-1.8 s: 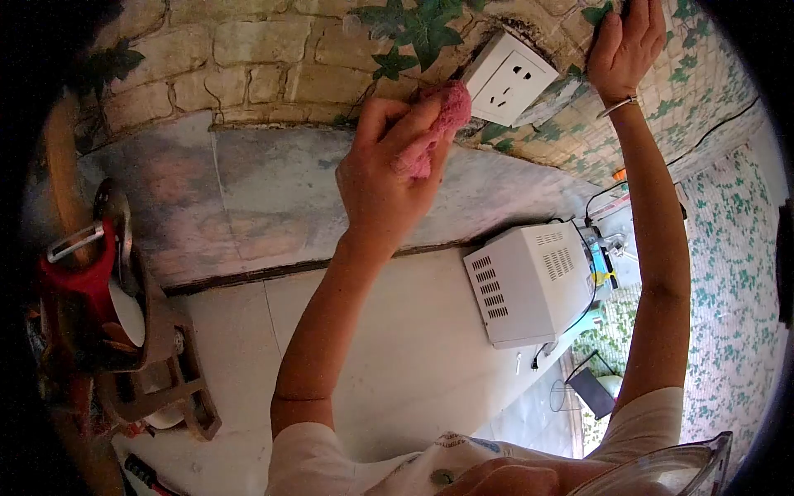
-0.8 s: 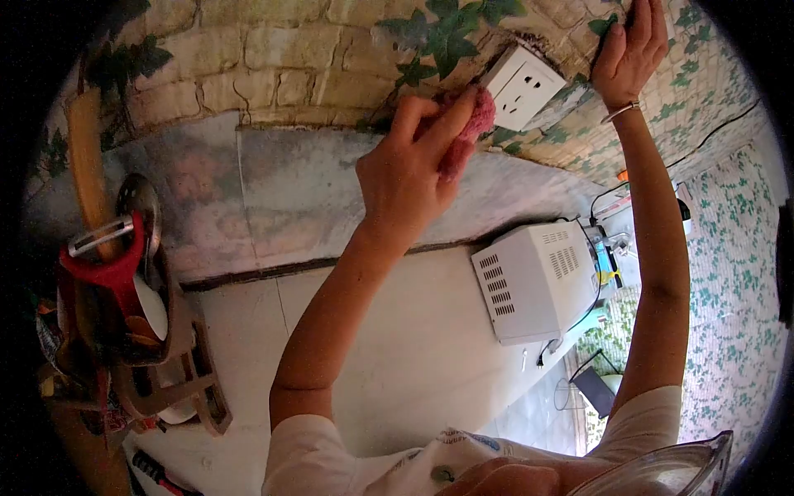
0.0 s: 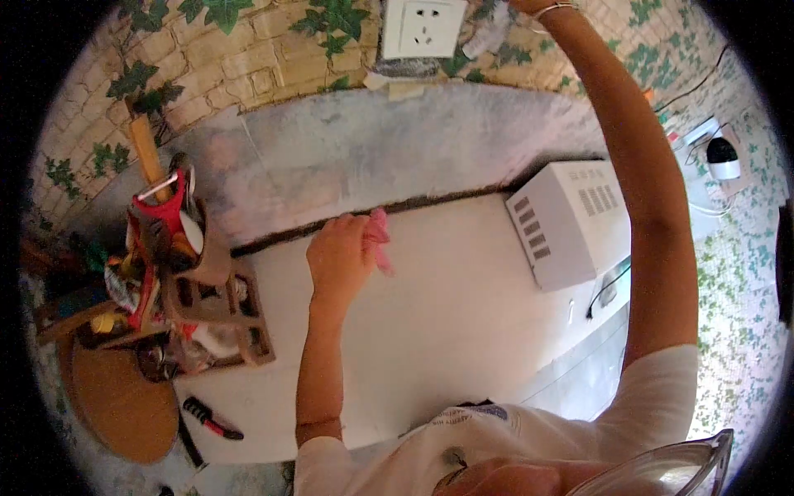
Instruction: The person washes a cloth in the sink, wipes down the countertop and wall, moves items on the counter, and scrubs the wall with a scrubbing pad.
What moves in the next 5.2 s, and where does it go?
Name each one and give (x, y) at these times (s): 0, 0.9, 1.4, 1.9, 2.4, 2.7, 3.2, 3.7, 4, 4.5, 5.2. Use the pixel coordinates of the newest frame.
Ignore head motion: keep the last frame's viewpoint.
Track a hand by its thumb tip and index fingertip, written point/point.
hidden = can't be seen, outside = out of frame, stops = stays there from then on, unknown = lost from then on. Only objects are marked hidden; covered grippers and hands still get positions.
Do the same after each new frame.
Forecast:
pink cloth: (377, 238) (577, 117) (541, 138) (429, 176) (380, 202) (294, 147) (260, 168) (239, 232) (308, 224) (484, 218) (299, 240)
left hand: (373, 222)/(365, 221) (359, 391)/(334, 388) (360, 388)/(336, 385) unknown
right hand: outside (556, 117)/(581, 109) (523, 141)/(539, 131) (439, 184)/(421, 171) (397, 207)/(381, 204) (318, 150)/(293, 134) (285, 179)/(262, 173) (254, 235)/(233, 239) (332, 227)/(315, 225) (491, 195)/(483, 199) (291, 237)/(293, 230)

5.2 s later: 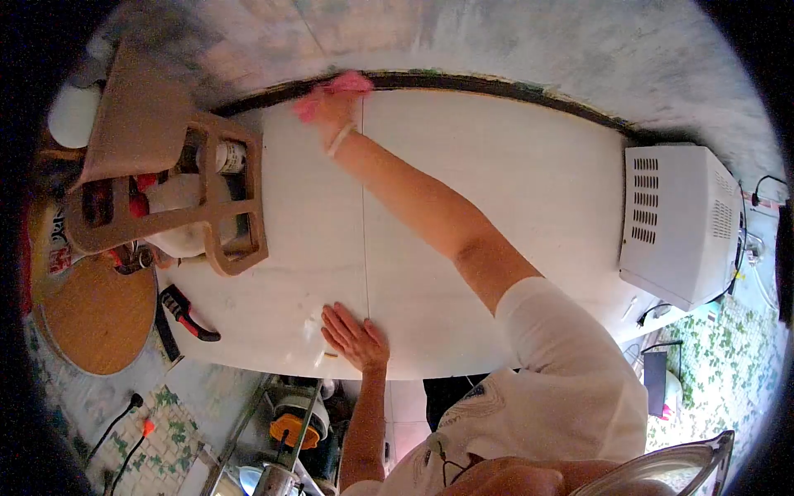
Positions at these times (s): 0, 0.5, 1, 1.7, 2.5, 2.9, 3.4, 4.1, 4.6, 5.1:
pink cloth: (333, 94) (553, 117) (594, 128) (307, 103) (575, 139) (379, 220) (583, 361) (635, 466) (649, 443) (678, 413)
right hand: (320, 89)/(325, 79) (584, 115)/(578, 109) (606, 112)/(596, 109) (279, 131)/(306, 95) (565, 141)/(568, 137) (397, 236)/(389, 211) (578, 375)/(585, 362) (629, 477)/(636, 466) (646, 449)/(650, 442) (680, 417)/(679, 414)

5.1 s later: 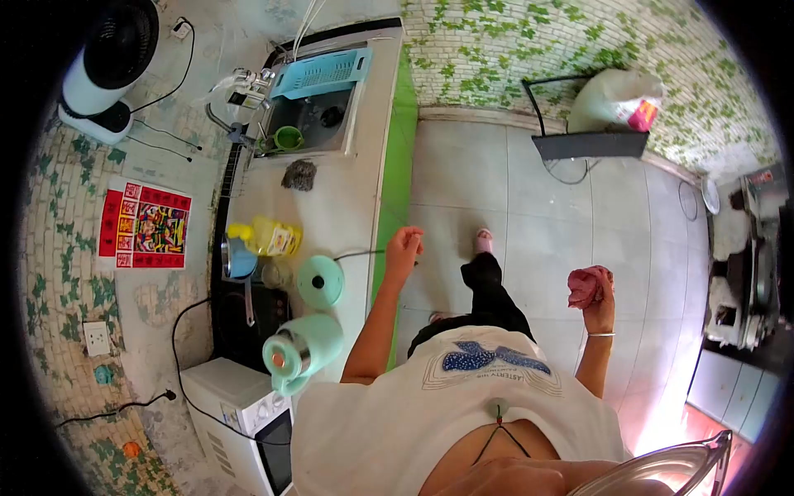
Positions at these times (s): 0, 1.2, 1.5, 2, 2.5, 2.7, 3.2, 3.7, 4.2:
pink cloth: (587, 286) (319, 98) (298, 96) (289, 101) (292, 102) (293, 106) (292, 102) (294, 103) (304, 91)
left hand: (417, 237)/(420, 236) (264, 132)/(263, 134) (264, 128)/(262, 130) (267, 133)/(264, 136) (267, 130)/(268, 133) (267, 132)/(266, 135) (283, 114)/(279, 118) (299, 91)/(302, 94) (311, 79)/(312, 84)
right hand: (606, 272)/(598, 269) (311, 96)/(309, 102) (293, 89)/(294, 93) (282, 97)/(283, 102) (285, 98)/(286, 103) (285, 103)/(287, 108) (287, 100)/(286, 104) (300, 96)/(297, 107) (307, 86)/(301, 97)

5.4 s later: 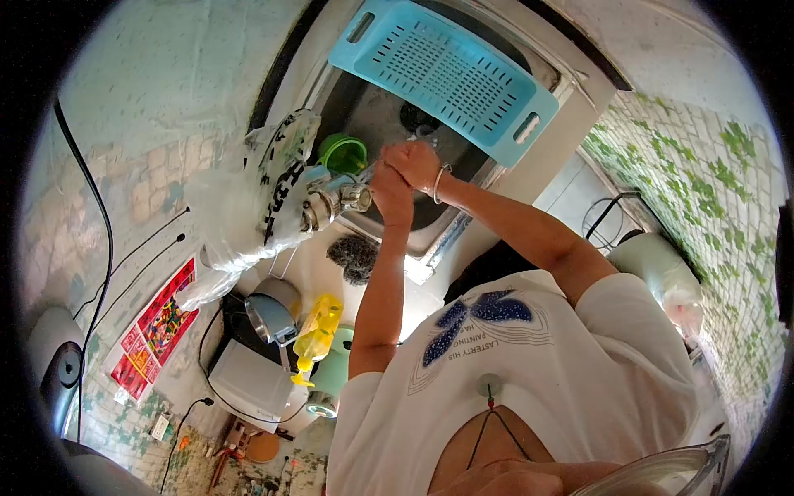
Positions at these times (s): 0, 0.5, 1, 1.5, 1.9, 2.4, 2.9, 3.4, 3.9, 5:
pink cloth: hidden (391, 156) (383, 169) (376, 162) (377, 166) (384, 159) (379, 156) (407, 152) (409, 150) (394, 142)
left hand: (405, 160)/(396, 158) (387, 186)/(374, 178) (302, 202)/(307, 182) (302, 196)/(306, 178) (331, 185)/(335, 170) (374, 177)/(363, 166) (377, 162)/(371, 151) (429, 167)/(420, 158) (413, 155)/(409, 158) (395, 161)/(385, 163)
right hand: (383, 162)/(389, 160) (382, 137)/(383, 141) (368, 154)/(369, 163) (368, 163)/(365, 163) (370, 152)/(371, 163) (387, 146)/(384, 138) (384, 171)/(366, 169) (390, 144)/(384, 159) (407, 144)/(398, 154) (374, 161)/(371, 160)

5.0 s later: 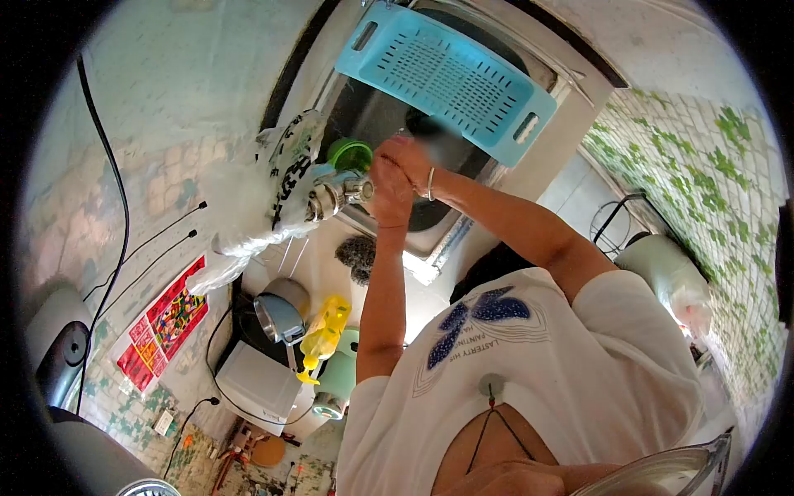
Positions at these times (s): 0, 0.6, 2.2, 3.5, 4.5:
pink cloth: (397, 143) (406, 185) hidden (379, 149) (399, 165)
left hand: (399, 160)/(389, 162) (377, 174)/(393, 178) (354, 157)/(370, 139) (367, 145)/(369, 145) (418, 175)/(383, 155)
right hand: (378, 161)/(376, 160) (393, 154)/(403, 160) (376, 121)/(357, 123) (383, 164)/(371, 174) (396, 142)/(377, 155)

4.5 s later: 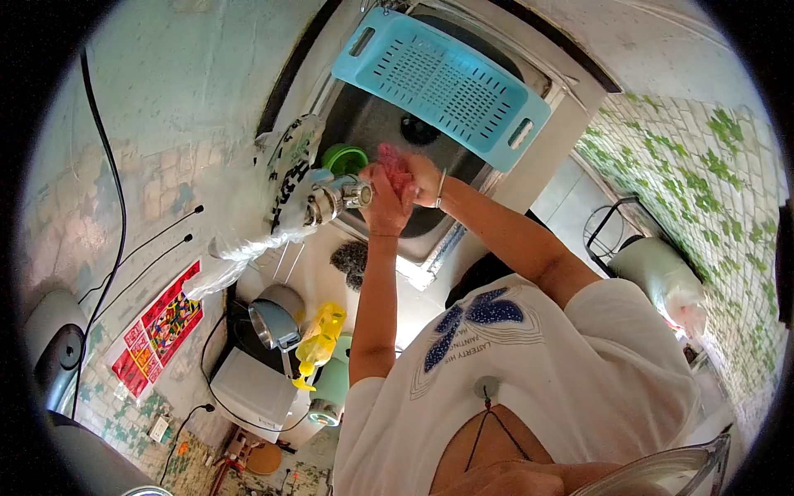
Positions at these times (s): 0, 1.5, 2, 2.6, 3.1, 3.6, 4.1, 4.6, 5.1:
pink cloth: (395, 171) (389, 163) (374, 158) (371, 178) (383, 212) (438, 236) (432, 205) (427, 180) (413, 193)
left hand: (414, 181)/(379, 160) (373, 190)/(371, 189) (370, 180)/(360, 169) (360, 200)/(345, 177) (380, 196)/(401, 187) (448, 215)/(447, 215) (424, 189)/(409, 193) (431, 188)/(412, 181) (385, 214)/(402, 217)
right hand: (392, 148)/(373, 160) (384, 141)/(390, 122) (391, 166)/(383, 136) (378, 194)/(365, 177) (382, 204)/(374, 192) (417, 207)/(410, 197) (417, 178)/(395, 176) (450, 174)/(442, 170) (385, 161)/(386, 161)

